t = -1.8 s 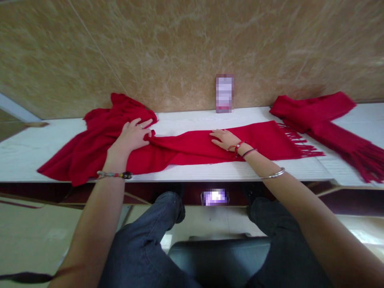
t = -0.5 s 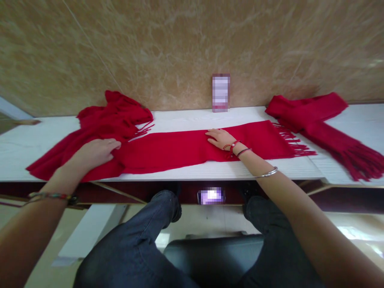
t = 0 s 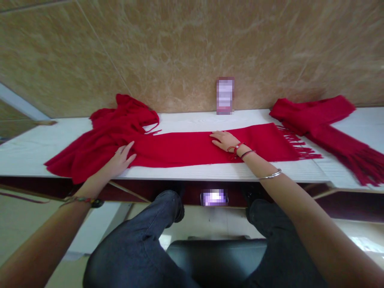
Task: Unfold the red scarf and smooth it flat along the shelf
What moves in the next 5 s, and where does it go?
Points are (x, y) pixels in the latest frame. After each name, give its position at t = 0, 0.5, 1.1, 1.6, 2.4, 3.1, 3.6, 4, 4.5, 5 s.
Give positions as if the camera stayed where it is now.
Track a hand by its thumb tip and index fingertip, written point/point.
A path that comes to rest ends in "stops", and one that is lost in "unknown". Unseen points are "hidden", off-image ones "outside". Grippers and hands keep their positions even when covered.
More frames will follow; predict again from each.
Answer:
left hand: (138, 156)/(137, 147) (141, 148)/(148, 144) (140, 160)/(147, 152) (172, 161)/(180, 155) (165, 159)/(183, 148) (189, 158)/(193, 147) (178, 148)/(175, 140) (204, 149)/(203, 141) (205, 156)/(200, 144) (199, 165)/(193, 150)
right hand: (212, 142)/(209, 136) (212, 141)/(209, 136) (213, 141)/(209, 136) (200, 163)/(193, 154) (212, 156)/(206, 158) (214, 167)/(204, 162) (213, 166)/(204, 161) (219, 154)/(213, 148) (214, 159)/(211, 147) (217, 157)/(211, 148)

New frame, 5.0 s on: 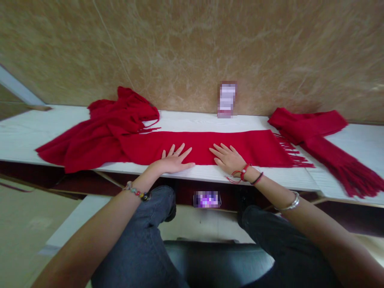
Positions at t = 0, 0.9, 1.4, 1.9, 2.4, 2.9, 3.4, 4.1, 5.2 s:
left hand: (196, 165)/(190, 149) (194, 140)/(189, 133) unknown
right hand: (214, 159)/(209, 150) (216, 143)/(218, 135) (201, 152)/(204, 141) (234, 149)/(235, 140) (202, 152)/(203, 140) (230, 155)/(224, 146) (234, 149)/(229, 140) (251, 154)/(246, 145) (246, 132)/(245, 124)

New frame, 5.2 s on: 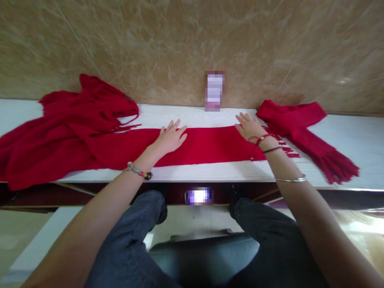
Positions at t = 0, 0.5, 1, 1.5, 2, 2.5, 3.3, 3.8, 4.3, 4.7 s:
left hand: (186, 135)/(186, 128) (198, 142)/(197, 133) (199, 141)/(198, 133) (199, 141)/(199, 132) (199, 142)/(199, 133) (198, 140)/(199, 133) (185, 133)/(189, 131) (196, 135)/(195, 128) unknown
right hand: (235, 127)/(234, 118) (245, 131)/(245, 126) (218, 145)/(213, 136) (218, 147)/(212, 142) (223, 144)/(217, 142) (208, 141)/(204, 140) (204, 160)/(197, 161) (203, 156)/(195, 156) (206, 153)/(206, 157) (208, 155)/(207, 158)

